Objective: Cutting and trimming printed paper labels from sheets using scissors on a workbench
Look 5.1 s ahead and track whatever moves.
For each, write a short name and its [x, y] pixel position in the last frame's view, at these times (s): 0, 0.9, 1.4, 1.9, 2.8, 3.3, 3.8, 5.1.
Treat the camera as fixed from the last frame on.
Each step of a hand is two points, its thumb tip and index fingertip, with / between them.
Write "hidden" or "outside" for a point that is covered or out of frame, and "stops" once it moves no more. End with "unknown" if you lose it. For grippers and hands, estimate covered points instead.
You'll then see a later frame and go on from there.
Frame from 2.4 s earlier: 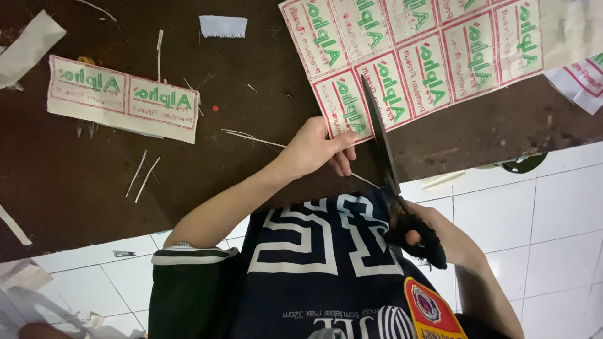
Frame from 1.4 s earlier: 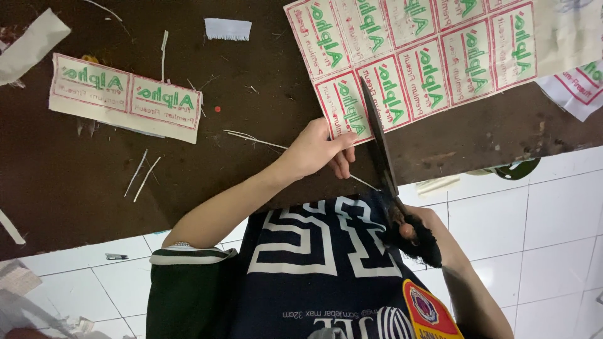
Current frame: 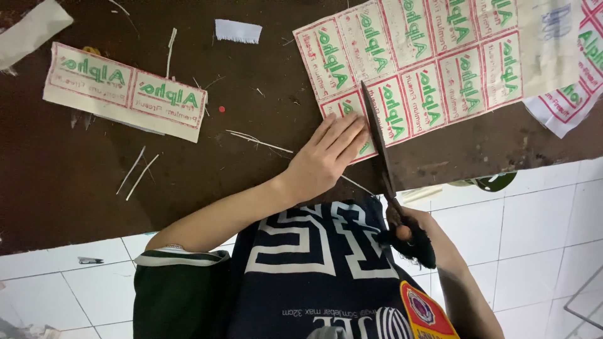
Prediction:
large black scissors: [386, 181] [387, 174] [386, 172] [385, 166] [385, 159] [384, 154] [383, 150] [380, 132]
cream sheet of printed Alpha labels: [435, 62] [435, 68] [435, 67] [436, 65] [437, 65] [440, 72] [437, 72] [443, 76]
left hand: [353, 150]/[370, 133] [339, 136]/[357, 115] [340, 134]/[358, 115] [342, 137]/[359, 116] [345, 146]/[363, 117] [352, 156]/[371, 129] [345, 137]/[360, 109] [352, 143]/[369, 116]
right hand: [391, 234]/[390, 242] [396, 233]/[393, 239] [385, 219]/[395, 235] [392, 224]/[392, 232] [384, 200]/[392, 220] [392, 203]/[392, 217] [390, 194]/[394, 214] [390, 172]/[393, 195]

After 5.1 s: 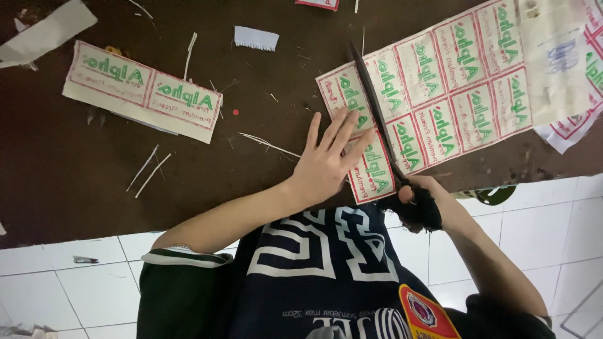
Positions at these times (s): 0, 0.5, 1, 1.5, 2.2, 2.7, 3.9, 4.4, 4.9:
large black scissors: [386, 146] [388, 146] [388, 139] [384, 128] [382, 128] [384, 130] [428, 177] [414, 223] [398, 199]
cream sheet of printed Alpha labels: [448, 92] [449, 92] [450, 91] [480, 79] [480, 79] [480, 79] [492, 86] [471, 61] [462, 69]
two-label Alpha strip: hidden hidden [355, 131] [356, 130] [310, 130] [179, 82] [191, 105] stops
left hand: [358, 157]/[375, 130] [356, 155]/[374, 129] [355, 154]/[369, 129] [355, 155]/[370, 128] [293, 131]/[302, 105] [173, 98]/[169, 61] [415, 135]/[402, 144] [372, 84]/[382, 83] [383, 124]/[384, 133]
right hand: [397, 186]/[401, 208] [392, 179]/[399, 207] [403, 182]/[397, 205] [405, 162]/[397, 191] [394, 157]/[392, 189] [389, 169]/[395, 187] [413, 232]/[413, 234] [440, 280]/[412, 274] [421, 256]/[389, 250]

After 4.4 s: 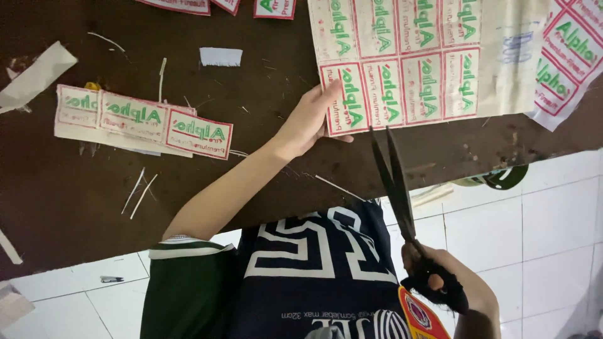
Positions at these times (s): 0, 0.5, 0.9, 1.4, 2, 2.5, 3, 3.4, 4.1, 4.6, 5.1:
large black scissors: [405, 221] [386, 198] [379, 189] [381, 190] [380, 191] [378, 189] [372, 188] [376, 180] [376, 178] [380, 173] [380, 172]
cream sheet of printed Alpha labels: [432, 52] [423, 62] [422, 63] [425, 62] [423, 63] [422, 63] [421, 72] [423, 85] [422, 83] [431, 105] [432, 106]
left hand: [342, 86]/[356, 84] [360, 124]/[364, 133] [361, 127]/[365, 134] [364, 130]/[366, 135] [361, 133]/[364, 135] [363, 132]/[362, 135] [353, 140]/[356, 153] [356, 149]/[358, 164] [352, 142]/[358, 162] [359, 162]/[364, 181] [359, 160]/[364, 178]
right hand: [434, 278]/[409, 274] [412, 255]/[384, 251] [396, 249]/[374, 243] [394, 251]/[372, 243] [390, 252]/[375, 246] [379, 243]/[379, 252] [377, 246]/[373, 255] [380, 232]/[374, 241] [374, 229]/[376, 245] [374, 230]/[365, 227] [377, 219]/[382, 238]

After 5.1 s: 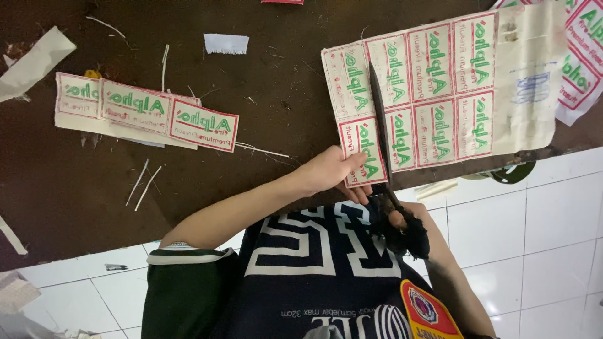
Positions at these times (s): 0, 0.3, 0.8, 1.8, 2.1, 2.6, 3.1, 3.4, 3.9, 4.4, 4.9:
large black scissors: [387, 166] [387, 165] [386, 158] [386, 156] [385, 153] [390, 148] [387, 147] [387, 148] [385, 147] [380, 144] [380, 145]
cream sheet of printed Alpha labels: [447, 100] [445, 101] [444, 105] [445, 107] [443, 108] [462, 110] [473, 102] stops
two-label Alpha strip: hidden hidden hidden hidden [358, 142] [367, 157] [359, 156] [356, 159] [357, 164] [319, 143] [157, 57]
left hand: [366, 153]/[370, 172] [368, 161]/[373, 181] [368, 164]/[372, 183] [376, 180]/[378, 202] [374, 182]/[378, 203] [383, 195]/[385, 216] [368, 192]/[371, 213] [367, 193]/[371, 216] [369, 197]/[373, 222] [338, 176]/[346, 196] [190, 88]/[208, 101]
right hand: [383, 215]/[386, 233] [378, 224]/[382, 234] [382, 209]/[384, 224] [380, 194]/[390, 218] [379, 199]/[388, 221] [379, 201]/[394, 222] [385, 198]/[395, 219] [391, 197]/[397, 218] [383, 189]/[384, 210] [392, 194]/[390, 210] [381, 203]/[379, 214]

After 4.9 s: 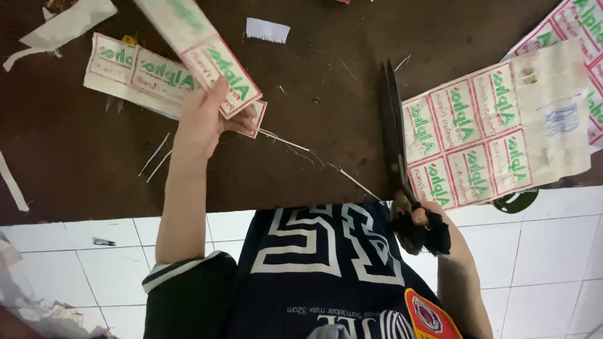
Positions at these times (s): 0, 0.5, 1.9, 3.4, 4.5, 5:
large black scissors: [399, 160] [396, 160] [417, 206] [408, 181] [409, 178] [406, 176]
cream sheet of printed Alpha labels: [497, 130] [497, 130] [443, 48] [438, 52] stops
left hand: [224, 79]/[238, 94] [243, 98]/[200, 67] [387, 139]/[382, 95] [388, 137]/[375, 72] stops
right hand: [394, 217]/[390, 228] [395, 231]/[386, 228] [446, 268]/[408, 264] [411, 234]/[413, 239] [430, 237]/[407, 240] [416, 234]/[409, 238]

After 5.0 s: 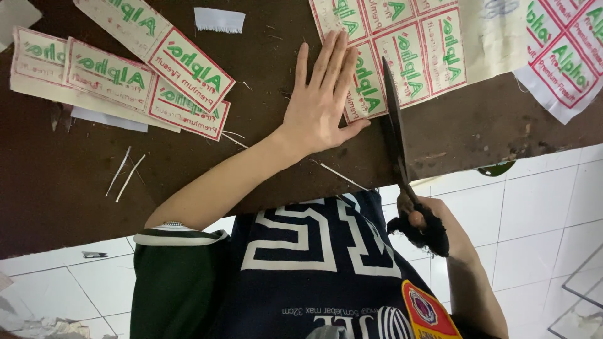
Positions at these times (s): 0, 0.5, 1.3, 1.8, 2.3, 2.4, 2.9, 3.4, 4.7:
large black scissors: [399, 160] [398, 157] [396, 158] [396, 151] [398, 151] [398, 151] [394, 150] [396, 146] [395, 144]
cream sheet of printed Alpha labels: [422, 24] [422, 24] [422, 29] [426, 40] [425, 40] [425, 41] [423, 41] [428, 53] [428, 68]
left hand: [373, 119]/[355, 47] [371, 119]/[358, 48] [370, 98]/[349, 35] [373, 109]/[357, 44] [372, 109]/[357, 45] [371, 109]/[357, 46] [371, 109]/[356, 46] [374, 121]/[362, 59] [374, 128]/[366, 86]
right hand: [415, 222]/[406, 224] [412, 224]/[405, 222] [408, 223]/[401, 224] [402, 216]/[400, 219] [413, 218]/[397, 220] [412, 217]/[397, 220] [399, 214]/[397, 218] [405, 212]/[396, 213] [396, 206]/[397, 216]

